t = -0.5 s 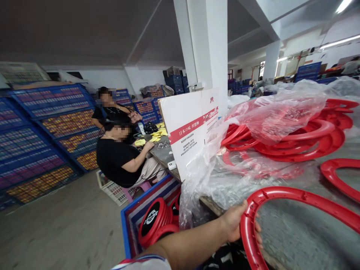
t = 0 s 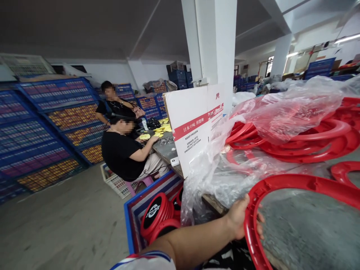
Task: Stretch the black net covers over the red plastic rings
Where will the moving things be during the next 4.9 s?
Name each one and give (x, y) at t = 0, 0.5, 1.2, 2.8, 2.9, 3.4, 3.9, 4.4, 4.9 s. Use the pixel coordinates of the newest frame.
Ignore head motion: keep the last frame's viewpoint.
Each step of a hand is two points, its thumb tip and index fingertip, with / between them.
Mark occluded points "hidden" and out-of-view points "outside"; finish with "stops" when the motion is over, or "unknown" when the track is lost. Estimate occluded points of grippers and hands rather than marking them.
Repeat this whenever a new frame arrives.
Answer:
red plastic ring: (309, 232) outside (353, 268) (317, 250) (316, 249) (311, 250) (316, 251) (323, 249) (315, 244)
left hand: (244, 191)/(262, 207) (259, 202)/(276, 216) (274, 204)/(273, 206) (277, 221)/(259, 201) (278, 221)/(259, 201) (270, 215)/(257, 203) (272, 217)/(255, 203) (269, 218)/(253, 203) (262, 216)/(258, 217)

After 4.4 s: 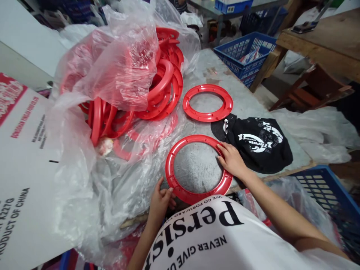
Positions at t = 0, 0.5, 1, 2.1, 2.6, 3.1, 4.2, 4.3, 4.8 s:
red plastic ring: (199, 169) (197, 165) (190, 164) (190, 163) (185, 164) stops
black net cover with white logo: hidden hidden hidden (229, 130) (230, 131) (231, 130) (190, 174) (190, 170) (189, 162)
left hand: (173, 186)/(163, 178) (169, 191)/(170, 189) (184, 195)/(185, 184) (196, 196)/(195, 183) (197, 194)/(196, 182) (200, 195)/(197, 182) (178, 160)/(177, 159) (176, 157)/(176, 156) (179, 142)/(180, 138)
right hand: (218, 155)/(217, 145) (212, 146)/(210, 138) (204, 125)/(205, 116) (229, 124)/(230, 119) (228, 132)/(231, 128) (235, 123)/(233, 124) (189, 146)/(189, 149) (189, 142)/(189, 146) (185, 139)/(185, 142)

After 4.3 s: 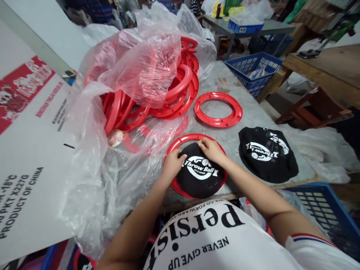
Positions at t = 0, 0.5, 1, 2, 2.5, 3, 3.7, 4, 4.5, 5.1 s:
black net cover with white logo: (199, 170) (198, 162) (197, 161) (196, 162) (197, 159) (195, 157) (195, 159) (195, 158) (196, 161) (195, 162)
left hand: (186, 155)/(185, 154) (189, 142)/(190, 138) (187, 138)/(187, 139) (186, 137)/(187, 139) (185, 137)/(186, 135) (195, 178)/(195, 176) (198, 178)/(198, 180) (198, 177)/(198, 181) (201, 189)/(201, 190) (202, 192)/(204, 193)
right hand: (200, 143)/(200, 146) (196, 139)/(196, 142) (192, 137)/(193, 138) (192, 136)/(193, 139) (199, 141)/(197, 139) (201, 177)/(203, 178) (203, 179)/(204, 177) (203, 177)/(203, 178) (208, 184)/(209, 189) (210, 186)/(212, 191)

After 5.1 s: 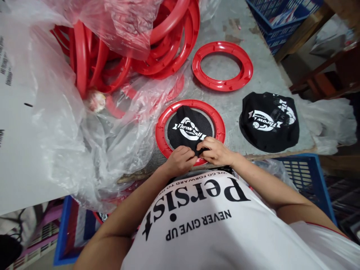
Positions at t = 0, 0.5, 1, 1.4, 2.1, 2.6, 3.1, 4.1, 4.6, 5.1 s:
red plastic ring: (190, 133) (190, 132) (190, 133) (191, 132) (190, 133) (192, 133) (192, 133) (191, 133) (191, 134) (196, 142)
black net cover with white logo: (189, 130) (189, 131) (190, 131) (189, 131) (190, 131) (191, 132) (190, 132) (190, 132) (191, 132) (196, 141)
left hand: (194, 160)/(196, 161) (193, 160)/(195, 162) (194, 160)/(193, 162) (194, 160)/(193, 163) (194, 161)/(194, 163) (194, 161)/(195, 163) (195, 162)/(194, 163) (194, 161)/(193, 163) (177, 147)/(180, 140) (185, 166)/(191, 161)
right hand: (202, 154)/(204, 159) (202, 155)/(207, 160) (202, 155)/(206, 160) (202, 155)/(205, 160) (202, 155)/(205, 160) (203, 157)/(205, 160) (203, 158)/(205, 160) (201, 156)/(204, 160) (209, 144)/(209, 142) (207, 119)/(203, 119)

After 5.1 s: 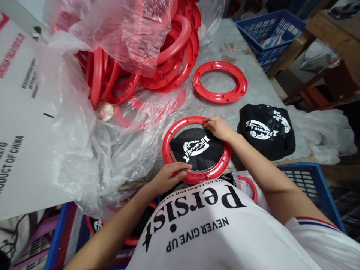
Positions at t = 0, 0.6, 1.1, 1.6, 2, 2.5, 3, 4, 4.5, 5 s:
red plastic ring: (196, 150) (196, 148) (196, 148) (195, 148) (195, 147) (194, 148) (194, 148) (195, 141) stops
black net cover with white logo: (196, 149) (196, 146) (196, 146) (195, 146) (195, 145) (195, 144) (195, 145) (195, 135) (195, 136) (195, 138)
left hand: (186, 173)/(192, 167) (190, 128)/(192, 119) (189, 125)/(189, 124) (190, 122)/(190, 122) (190, 118)/(191, 120) (190, 118)/(190, 119) (189, 116)/(190, 119) (192, 157)/(193, 152) (193, 155)/(194, 156) (195, 158)/(198, 159)
right hand: (207, 128)/(203, 128) (201, 125)/(199, 127) (195, 123)/(195, 120) (196, 120)/(197, 121) (197, 117)/(196, 120) (198, 116)/(197, 119) (198, 116)/(196, 118) (200, 153)/(200, 155) (201, 158)/(200, 153) (206, 157)/(205, 161)

